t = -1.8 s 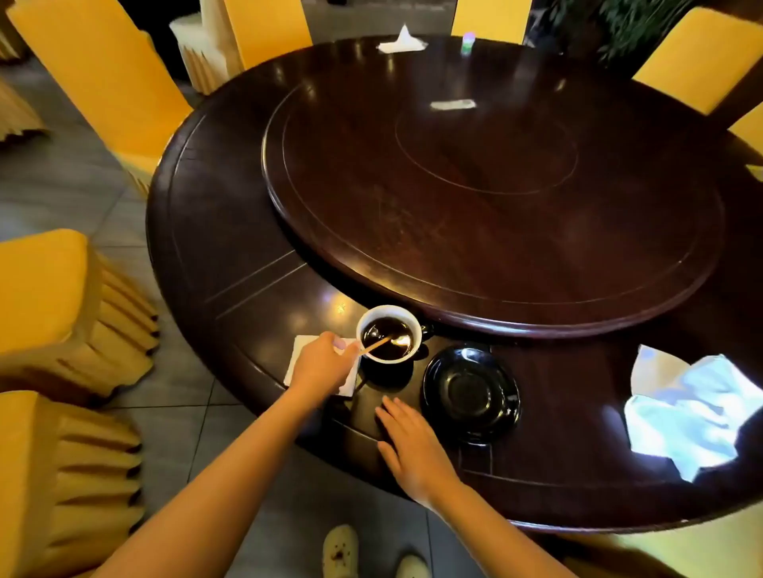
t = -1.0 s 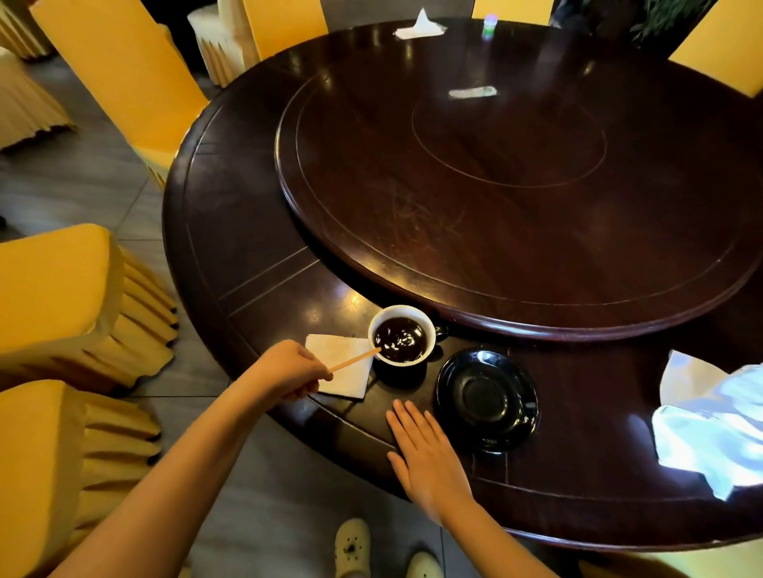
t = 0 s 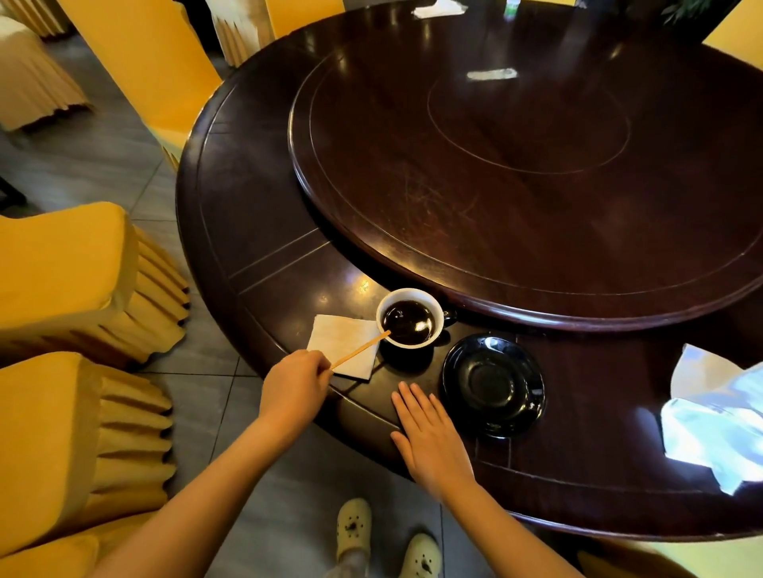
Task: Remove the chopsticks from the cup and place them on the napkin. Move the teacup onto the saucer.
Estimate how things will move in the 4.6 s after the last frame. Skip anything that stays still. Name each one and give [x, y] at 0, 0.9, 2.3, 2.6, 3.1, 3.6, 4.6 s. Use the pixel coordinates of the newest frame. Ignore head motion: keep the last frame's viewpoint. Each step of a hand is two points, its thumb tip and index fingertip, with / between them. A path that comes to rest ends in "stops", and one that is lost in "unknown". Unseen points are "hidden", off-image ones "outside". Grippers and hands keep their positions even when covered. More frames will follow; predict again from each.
wooden chopstick: [354, 354] [340, 377] [348, 366] stops
black teacup with white interior: [410, 321] [410, 321] [410, 321] [409, 320] [411, 321] [495, 345] [502, 380]
left hand: [330, 363]/[329, 359] [337, 399]/[336, 401] [417, 417]/[413, 397] [427, 420]/[415, 386] stops
right hand: [398, 422]/[402, 401] [395, 431]/[399, 397] [460, 323]/[456, 310] [452, 322]/[447, 307] [447, 326]/[442, 323] [530, 365]/[531, 372] [533, 406]/[535, 406]

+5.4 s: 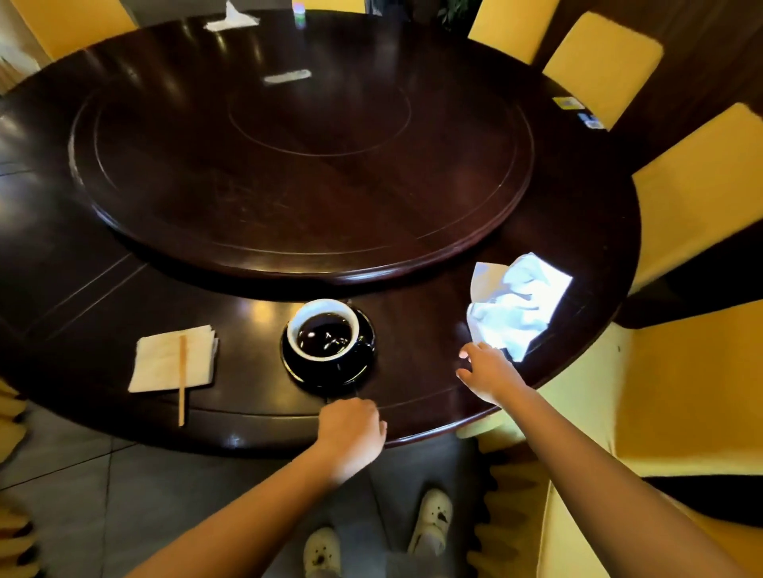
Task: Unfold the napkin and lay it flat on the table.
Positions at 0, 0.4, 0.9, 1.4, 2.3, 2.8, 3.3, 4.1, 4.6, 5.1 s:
white cloth napkin: [517, 304] [501, 308] [499, 312] [501, 263] [519, 199] [585, 151] [494, 245] [443, 235] [440, 242] [443, 236]
left hand: [382, 415]/[363, 415] [478, 329]/[463, 310] [483, 300]/[478, 300] [498, 172]/[508, 172] [574, 78]/[578, 90] outside/[601, 32] [401, 159]/[410, 185] [376, 178]/[363, 179] [382, 175]/[348, 170] [421, 211]/[402, 213]
right hand: [456, 366]/[461, 352] [525, 299]/[525, 280] [512, 289]/[512, 302] [535, 195]/[532, 200] [602, 97]/[649, 104] [708, 13]/outside [510, 131]/[541, 127] [388, 161]/[378, 160] [440, 159]/[434, 147] [422, 203]/[405, 192]

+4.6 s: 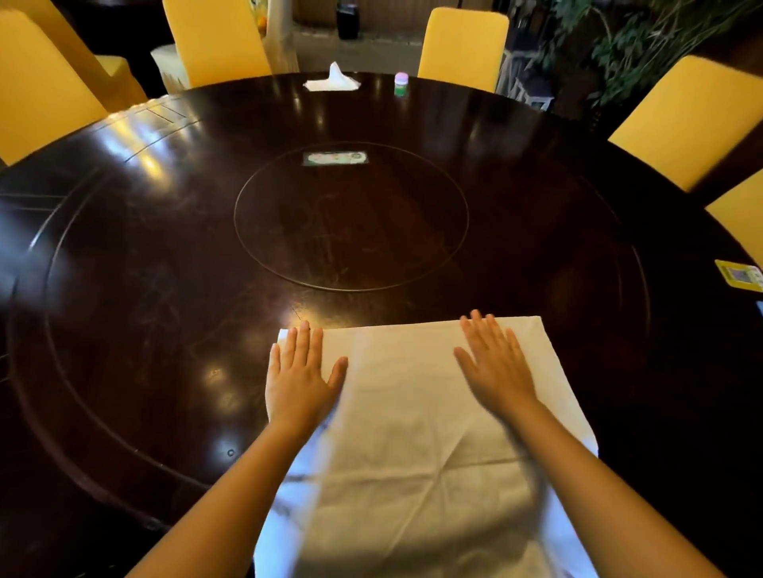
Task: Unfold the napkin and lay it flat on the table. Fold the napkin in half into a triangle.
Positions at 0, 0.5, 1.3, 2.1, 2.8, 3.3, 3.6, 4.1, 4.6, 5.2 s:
white cloth napkin: [429, 459] [433, 469] [435, 494] [431, 507] [395, 536] [357, 464] [356, 455] [359, 443] [370, 423] [372, 424]
left hand: [344, 358]/[314, 323] [372, 451]/[358, 423] outside outside [430, 576]/outside [282, 446]/[286, 442] [273, 435]/[276, 439] [268, 427]/[264, 422] [331, 419]/[313, 394] [331, 420]/[311, 391]
right hand: [458, 348]/[465, 315] [373, 442]/[369, 396] outside outside [468, 432]/[466, 430] [290, 331]/[297, 335] [284, 340]/[293, 343] [286, 324]/[298, 327] [348, 417]/[335, 379] [495, 334]/[501, 305]

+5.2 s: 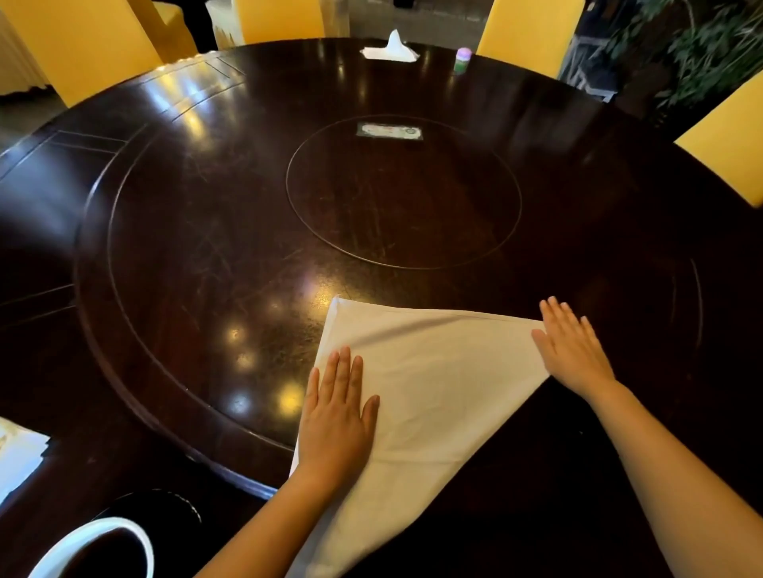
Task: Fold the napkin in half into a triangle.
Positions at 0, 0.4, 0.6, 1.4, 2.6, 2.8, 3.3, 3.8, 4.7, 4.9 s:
white cloth napkin: [405, 399] [403, 396] [403, 395] [393, 426] [423, 381] [424, 381] [440, 405] [438, 411] [443, 403] [443, 401]
left hand: [371, 389]/[351, 359] [411, 476]/[405, 425] [369, 540]/[375, 490] outside [338, 314]/[334, 308] [338, 310]/[342, 303] [329, 413]/[323, 400] [394, 462]/[378, 398] [426, 438]/[412, 387] [429, 437]/[416, 382]
right hand: [538, 330]/[548, 302] [409, 429]/[403, 395] [406, 434]/[406, 393] [421, 536]/[409, 453] [430, 439]/[448, 459] [445, 446]/[452, 458] [535, 396]/[533, 395] [494, 431]/[510, 386] [435, 448]/[446, 395] [481, 424]/[496, 377]

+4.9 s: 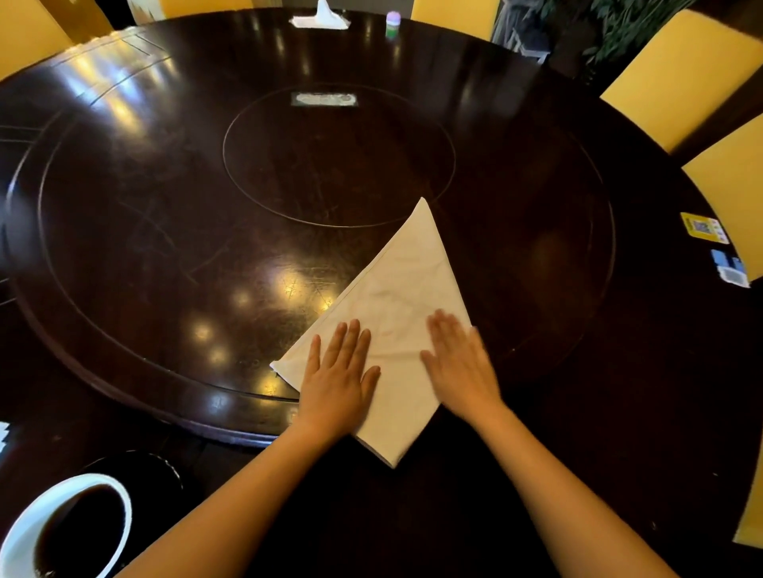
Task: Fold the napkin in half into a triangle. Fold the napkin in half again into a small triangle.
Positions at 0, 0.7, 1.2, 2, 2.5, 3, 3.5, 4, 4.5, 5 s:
white cloth napkin: [389, 336] [390, 336] [369, 363] [387, 357] [391, 361] stops
left hand: [378, 366]/[363, 323] [382, 352]/[379, 315] [270, 270]/[305, 286] [323, 302]/[325, 288] [314, 339]/[319, 327] [353, 356]/[340, 327] [349, 374]/[331, 347] [347, 373]/[330, 342] [350, 366]/[331, 339] [353, 373]/[335, 332]
right hand: [423, 350]/[436, 310] [439, 261]/[440, 264] [392, 350]/[385, 340] [481, 339]/[478, 339] [488, 345]/[482, 347] [380, 348]/[388, 312] [355, 315]/[356, 283] [398, 289]/[408, 267] [485, 361]/[499, 328] [412, 439]/[410, 456]

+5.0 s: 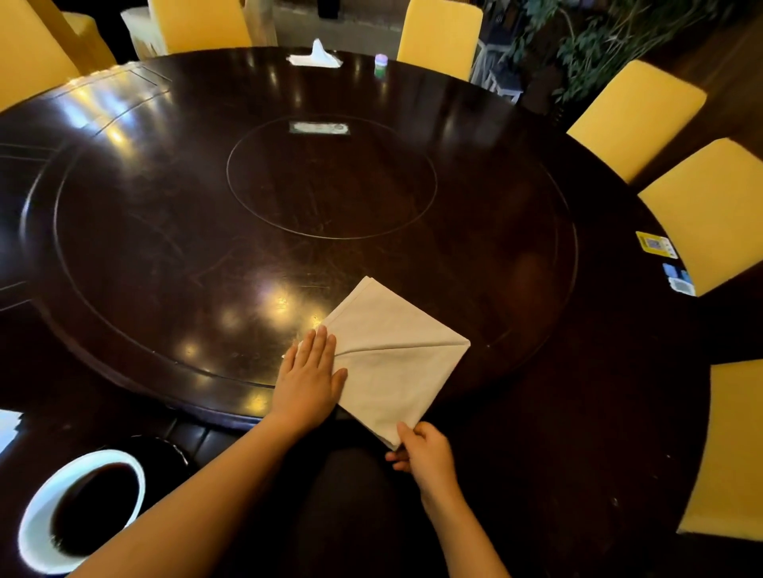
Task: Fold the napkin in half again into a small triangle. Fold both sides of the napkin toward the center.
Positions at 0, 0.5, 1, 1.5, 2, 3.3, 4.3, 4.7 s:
white cloth napkin: [381, 356] [409, 383] [411, 393] [423, 423] [450, 455] [399, 558] stops
left hand: [346, 365]/[330, 329] [362, 358]/[359, 335] [345, 334]/[345, 337] [329, 377]/[335, 358] [327, 421]/[334, 406] outside outside outside
right hand: [399, 425]/[398, 439] [486, 410]/[485, 410] [485, 426]/[488, 418] [530, 431]/[532, 414] [567, 456]/[565, 443] outside outside outside

